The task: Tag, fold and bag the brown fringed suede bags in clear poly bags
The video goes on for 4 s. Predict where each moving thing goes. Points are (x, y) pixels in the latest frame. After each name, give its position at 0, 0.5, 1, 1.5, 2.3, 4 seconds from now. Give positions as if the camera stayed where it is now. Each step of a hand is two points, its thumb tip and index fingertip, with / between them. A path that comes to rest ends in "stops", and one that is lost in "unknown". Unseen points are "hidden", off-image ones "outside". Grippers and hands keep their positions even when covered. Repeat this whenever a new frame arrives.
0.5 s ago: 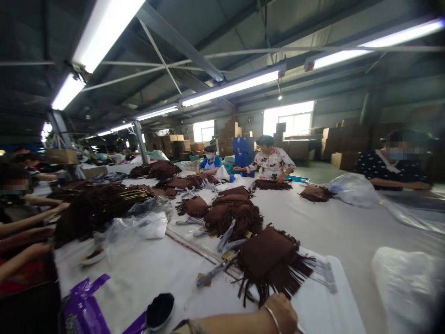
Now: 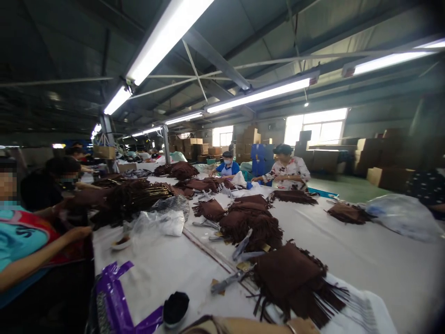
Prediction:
clear poly bag: (358, 314) outside outside outside outside hidden
left hand: outside outside (325, 290)/(325, 296) outside outside outside

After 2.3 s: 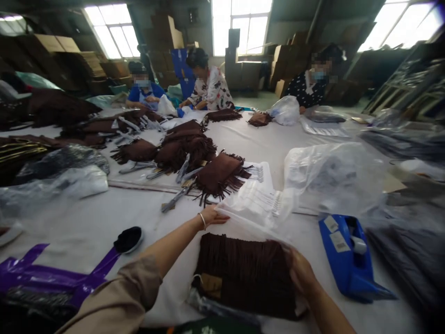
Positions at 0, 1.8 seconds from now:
brown fringed suede bag: (245, 274) (295, 290)
clear poly bag: (256, 215) (264, 293)
left hand: (227, 211)/(227, 211) (187, 243)/(192, 228)
right hand: (285, 245)/(276, 243) (346, 283)/(333, 261)

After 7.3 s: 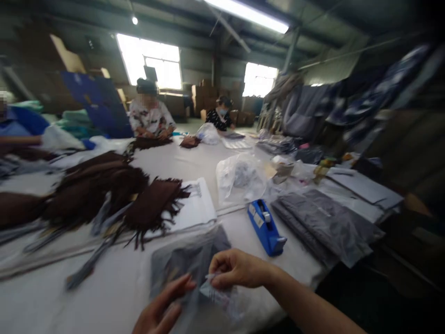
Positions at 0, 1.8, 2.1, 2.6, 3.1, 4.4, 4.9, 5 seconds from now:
brown fringed suede bag: (186, 269) (186, 269) (186, 269) (186, 269) (186, 269) (198, 285) stops
clear poly bag: (189, 278) (199, 288) (202, 291) (200, 290) (197, 294) (193, 296) stops
left hand: (187, 300)/(191, 271) outside outside outside outside (197, 295)/(192, 300) stops

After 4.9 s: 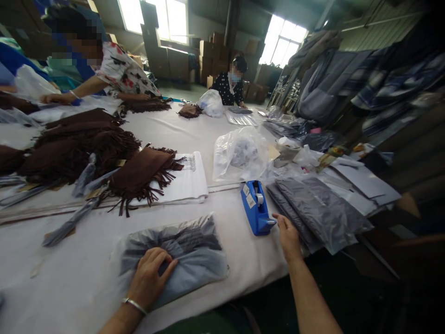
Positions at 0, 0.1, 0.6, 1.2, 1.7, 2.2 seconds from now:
strip of clear tape: (270, 215) (270, 213) (273, 234) (189, 236) (136, 271) (133, 278)
left hand: (176, 261)/(171, 264) (176, 263)/(170, 264) (174, 262)/(170, 265) (173, 265)/(170, 266) (123, 285)/(117, 292) (126, 285)/(121, 293)
right hand: (279, 219)/(275, 215) (279, 217)/(278, 208) (273, 234)/(284, 219) (196, 240)/(185, 218) (144, 264)/(155, 274) (138, 281)/(143, 263)

